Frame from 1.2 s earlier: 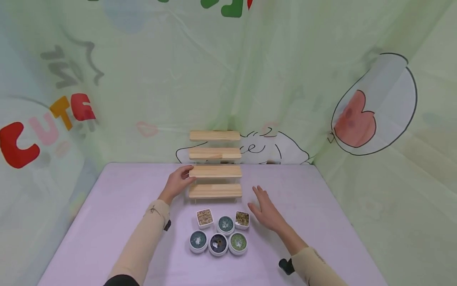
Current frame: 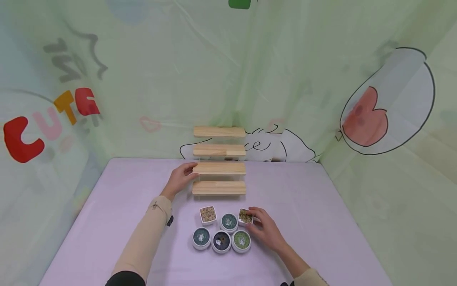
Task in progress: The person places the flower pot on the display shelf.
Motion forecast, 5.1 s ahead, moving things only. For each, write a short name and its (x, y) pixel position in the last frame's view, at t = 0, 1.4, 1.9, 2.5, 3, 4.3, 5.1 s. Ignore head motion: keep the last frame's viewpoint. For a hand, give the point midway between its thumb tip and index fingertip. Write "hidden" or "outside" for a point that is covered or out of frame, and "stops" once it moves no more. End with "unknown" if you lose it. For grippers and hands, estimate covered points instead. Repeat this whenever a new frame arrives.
square white pot with olive-brown pebbles: (246, 217) (231, 175) (228, 159) (225, 148) (222, 141) (212, 128) (212, 127)
right hand: (256, 218) (243, 176) (239, 158) (238, 146) (235, 138) (225, 125) (226, 123)

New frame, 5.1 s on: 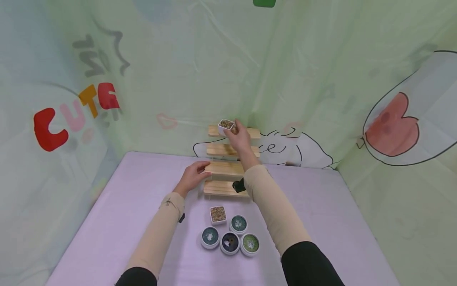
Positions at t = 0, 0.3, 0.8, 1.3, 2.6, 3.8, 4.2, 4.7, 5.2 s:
round white pot with green inside: (250, 244) (250, 244) (250, 244) (250, 244) (250, 244) (251, 240) (254, 235) (258, 220) (258, 198)
right hand: (242, 123) (250, 125) (261, 150) (268, 177) (263, 236) (261, 237) (264, 230) (269, 216) (269, 195)

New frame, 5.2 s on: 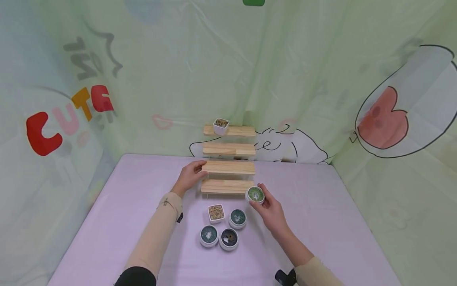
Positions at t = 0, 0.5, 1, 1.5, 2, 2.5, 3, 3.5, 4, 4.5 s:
round white pot with green inside: (255, 195) (257, 179) (259, 164) (259, 151) (257, 138) (251, 133) (249, 130) (247, 128) stops
right hand: (265, 192) (267, 174) (269, 159) (269, 147) (268, 134) (261, 129) (259, 125) (257, 123) stops

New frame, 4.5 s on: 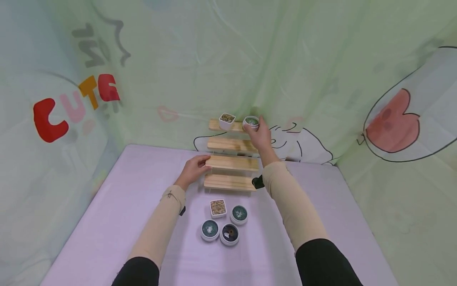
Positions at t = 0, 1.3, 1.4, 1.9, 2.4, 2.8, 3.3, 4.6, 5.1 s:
right hand: (262, 120) (263, 162) (261, 167) (259, 187) (256, 201) (252, 207) (250, 209) (248, 209) (248, 206)

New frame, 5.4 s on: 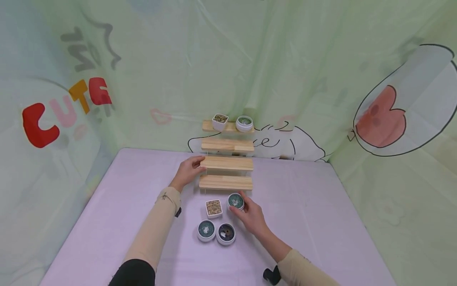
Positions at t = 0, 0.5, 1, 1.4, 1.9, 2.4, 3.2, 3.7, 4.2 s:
round white pot with teal inside: (236, 202) (238, 182) (235, 164) (229, 153) (224, 145) (221, 143) (219, 140) stops
right hand: (246, 198) (248, 178) (245, 160) (240, 148) (234, 141) (232, 138) (231, 135) stops

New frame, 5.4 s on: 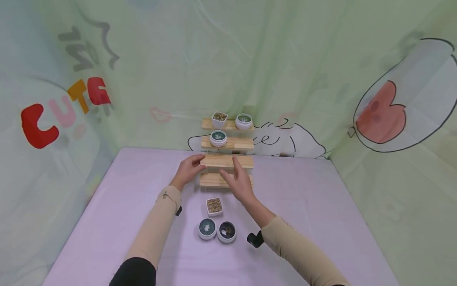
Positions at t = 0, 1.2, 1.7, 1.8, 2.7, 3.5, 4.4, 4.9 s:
round white pot with black inside: (227, 231) (227, 231) (227, 230) (227, 230) (240, 203) (246, 159) (242, 142) (241, 139)
right hand: (239, 163) (238, 225) (236, 225) (236, 225) (248, 197) (256, 154) (254, 137) (253, 134)

